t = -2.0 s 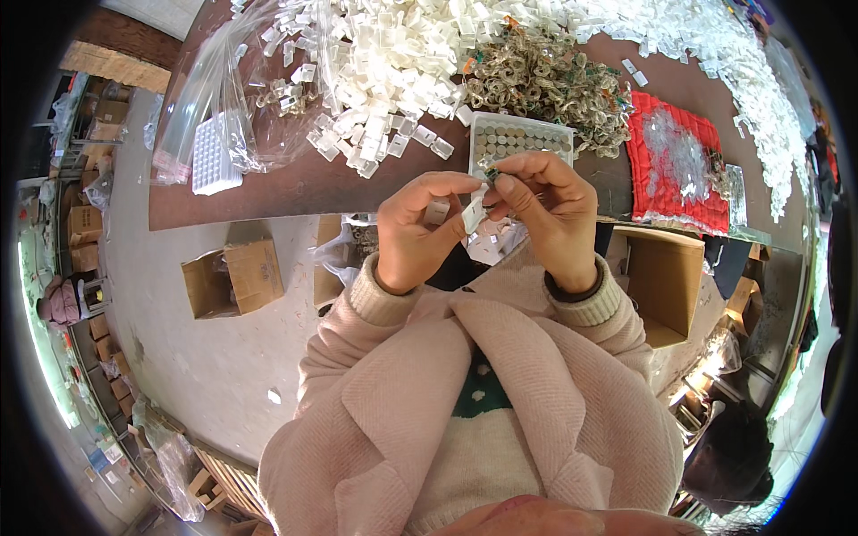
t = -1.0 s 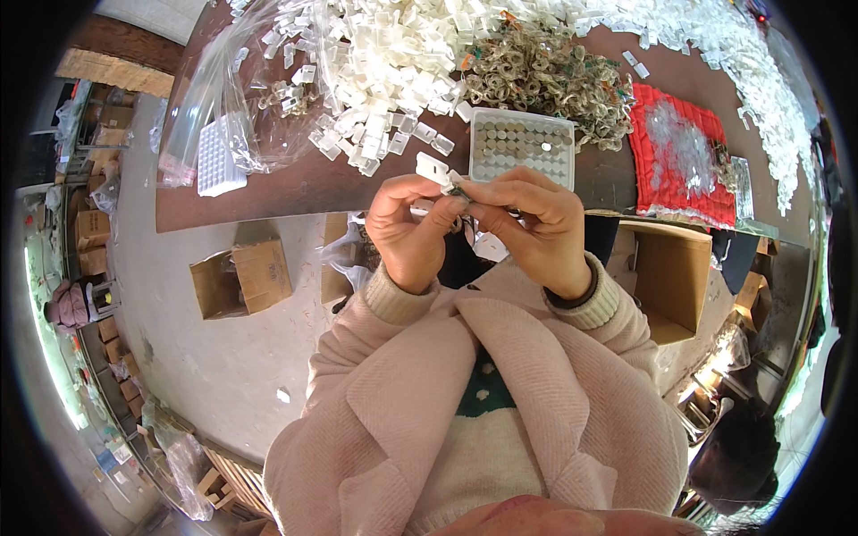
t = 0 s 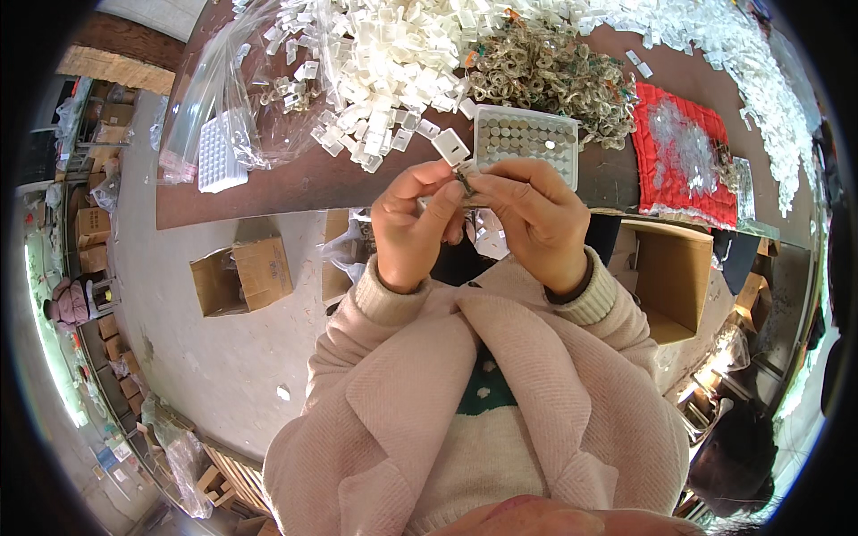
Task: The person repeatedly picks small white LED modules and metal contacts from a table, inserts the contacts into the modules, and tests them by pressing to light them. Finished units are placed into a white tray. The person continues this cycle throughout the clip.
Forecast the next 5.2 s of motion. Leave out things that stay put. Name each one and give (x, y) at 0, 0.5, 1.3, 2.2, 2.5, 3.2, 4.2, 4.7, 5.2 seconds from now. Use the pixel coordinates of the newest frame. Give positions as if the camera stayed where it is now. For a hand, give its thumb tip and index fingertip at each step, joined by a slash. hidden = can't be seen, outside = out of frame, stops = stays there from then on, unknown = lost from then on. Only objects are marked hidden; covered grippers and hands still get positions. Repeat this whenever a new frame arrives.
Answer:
white hinged plastic battery case: (456, 157) (443, 162) (441, 172) (441, 171) (440, 169) (447, 175) (459, 166) (469, 167) (453, 163)
coiled LED wire with circuit board: (466, 201) (466, 213) (467, 220) (466, 219) (464, 219) (464, 228) (470, 216) (479, 222) (470, 220)
left hand: (452, 189)/(448, 165) (455, 196)/(434, 176) (444, 198)/(423, 187) (442, 193)/(421, 186) (443, 194)/(426, 184) (440, 192)/(437, 181) (446, 184)/(445, 171) (455, 187)/(458, 176) (450, 184)/(448, 178)
right hand: (489, 198)/(481, 176) (475, 204)/(473, 175) (468, 207)/(482, 182) (477, 200)/(492, 170) (474, 197)/(489, 168) (539, 174)/(537, 158) (500, 169)/(492, 150) (493, 194)/(478, 168) (489, 194)/(469, 169)

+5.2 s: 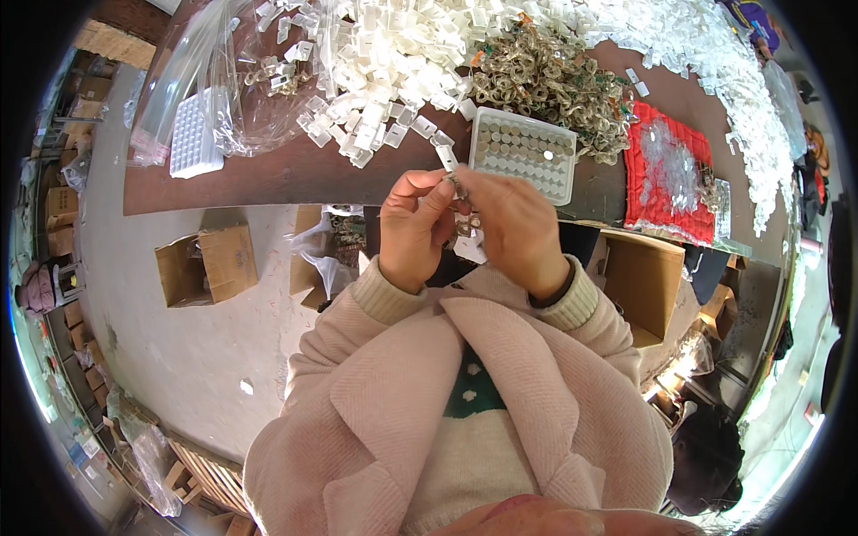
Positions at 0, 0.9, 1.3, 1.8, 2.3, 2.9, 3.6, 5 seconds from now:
white hinged plastic battery case: (449, 165) (454, 171) (470, 186) (462, 196) (454, 194) (459, 206) (497, 213) (451, 191)
coiled LED wire with circuit board: (461, 225) (462, 238) (468, 239) (460, 240) (459, 242) (459, 246) (490, 247) (459, 235)
left hand: (443, 187)/(442, 180) (436, 186)/(443, 182) (449, 197)/(455, 192) (441, 188)/(456, 183) (430, 187)/(452, 182) (437, 190)/(455, 195) (480, 207)/(490, 195) (431, 181)/(452, 174)
right hand: (485, 201)/(469, 174) (471, 208)/(468, 189) (483, 179)/(477, 162) (479, 218)/(475, 203) (470, 213)/(468, 200) (649, 206)/(655, 197) (587, 208)/(591, 201) (583, 142)/(588, 123)

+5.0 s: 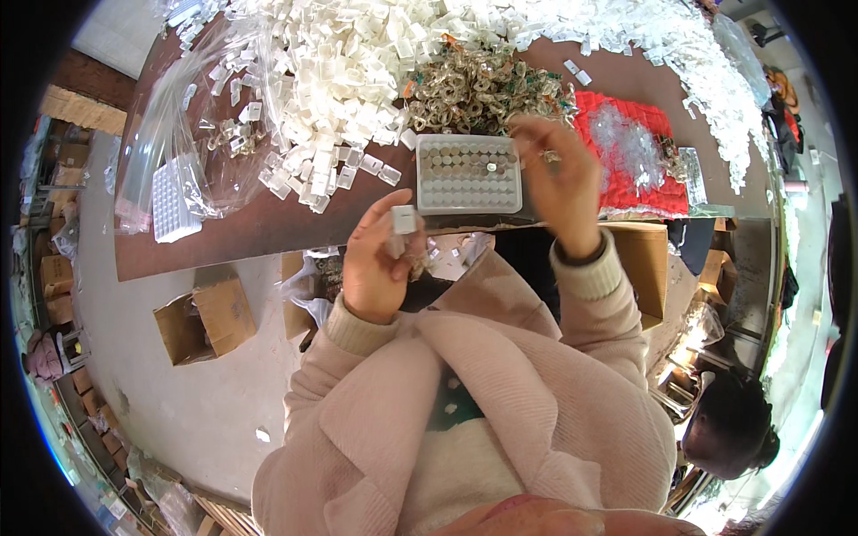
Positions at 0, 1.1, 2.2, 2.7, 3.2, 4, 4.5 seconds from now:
white hinged plastic battery case: (404, 220) (439, 211) hidden (411, 270) hidden hidden hidden
white hinged plastic battery case: (381, 170) (381, 170) (431, 217) (434, 236) (397, 213) (397, 226) (397, 223)
coiled LED wire with circuit board: (418, 260) (399, 243) hidden (415, 304) hidden hidden hidden
coiled LED wire with circuit board: hidden hidden (468, 200) (438, 226) (420, 227) (418, 241) (416, 243)
left hand: (383, 214)/(403, 204) (429, 225)/(429, 214) (415, 250)/(424, 237) (415, 236)/(439, 220) (408, 237)/(394, 221) (409, 245)/(392, 231) (406, 246)/(387, 230)
right hand: (521, 146)/(522, 127) (445, 227)/(440, 201) (463, 207)/(459, 189) (458, 214)/(442, 218) (438, 228)/(432, 212) (435, 244)/(427, 229) (428, 244)/(418, 228)

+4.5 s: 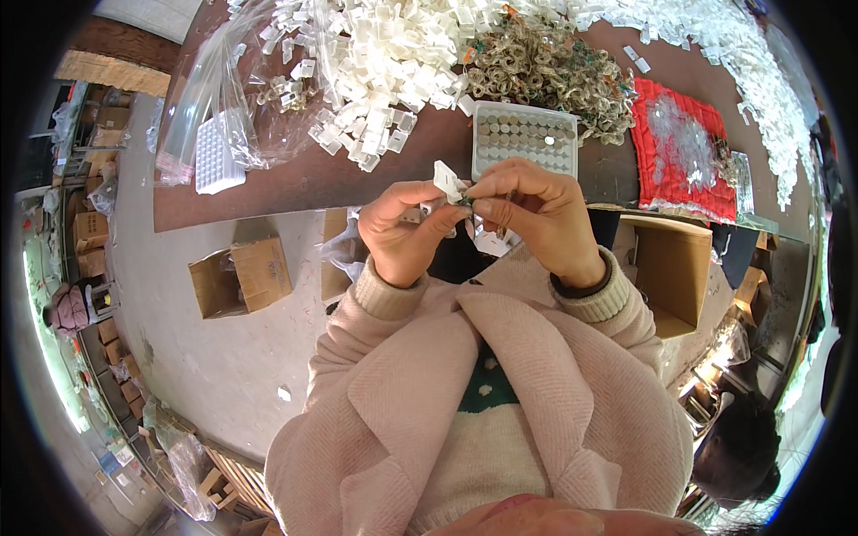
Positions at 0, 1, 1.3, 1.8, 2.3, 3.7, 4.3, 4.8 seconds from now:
white hinged plastic battery case: (450, 184) (434, 166) (436, 167) (437, 168) (440, 162) (455, 161) stops
left hand: (456, 211)/(439, 191) (443, 190)/(424, 180) (440, 191)/(428, 181) (430, 188)/(425, 181) (432, 182)/(430, 174) (450, 186)/(448, 177) (445, 180)/(450, 175) (442, 173)/(445, 166)
right hand: (480, 210)/(472, 191) (471, 198)/(481, 185) (470, 195)/(484, 178) (505, 150)/(499, 134) (497, 146)/(493, 136) (482, 182)/(476, 161) (474, 193)/(461, 166) (512, 153)/(505, 137)

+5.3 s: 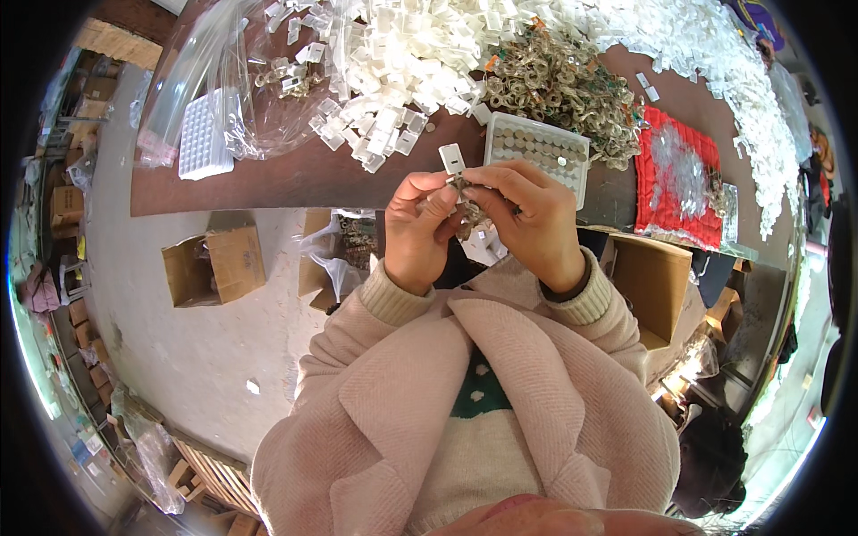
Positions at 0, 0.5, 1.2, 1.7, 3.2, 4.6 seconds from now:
white hinged plastic battery case: (454, 167) (437, 169) (433, 177) (430, 177) (406, 173) (437, 179)
coiled LED wire with circuit board: (471, 220) (449, 216) (449, 226) (445, 226) (424, 226) (450, 233)
left hand: (442, 190)/(443, 181) (429, 194)/(425, 184) (421, 201)/(420, 188) (420, 202)/(418, 192) (393, 196)/(396, 186) (420, 199)/(426, 190)
right hand: (476, 194)/(474, 177) (454, 194)/(454, 172) (449, 197)/(449, 183) (448, 198)/(446, 184) (428, 192)/(416, 183) (451, 194)/(455, 179)

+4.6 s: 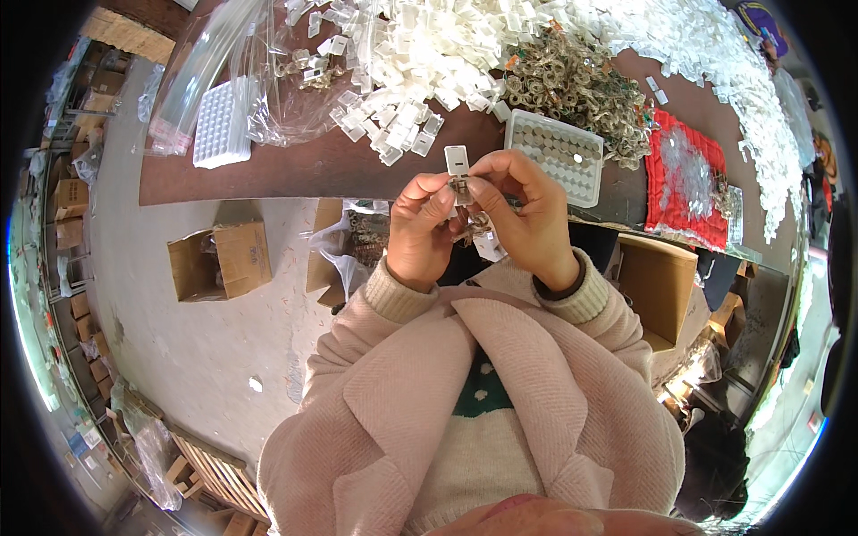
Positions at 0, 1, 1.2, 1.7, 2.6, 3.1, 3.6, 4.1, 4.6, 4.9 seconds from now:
white hinged plastic battery case: (459, 172) (479, 173) (484, 171) (477, 167) (474, 192) (467, 195) (468, 195) stops
coiled LED wire with circuit board: (471, 225) (488, 224) (493, 220) (479, 227) (482, 238) stops
left hand: (442, 190)/(447, 182) (462, 193)/(463, 180) (469, 190)/(473, 182) (462, 187)/(468, 178) (450, 189)/(466, 179) (449, 197)/(461, 186) (453, 193)/(462, 185) (458, 191)/(465, 183) stops
right hand: (472, 186)/(476, 172) (532, 179)/(534, 165) (507, 188)/(508, 177) (497, 198)/(496, 174) (487, 204)/(483, 189) (571, 214)/(575, 190) (658, 207)/(661, 203) (678, 196)/(679, 188) (680, 191)/(684, 184) (675, 191)/(678, 190)

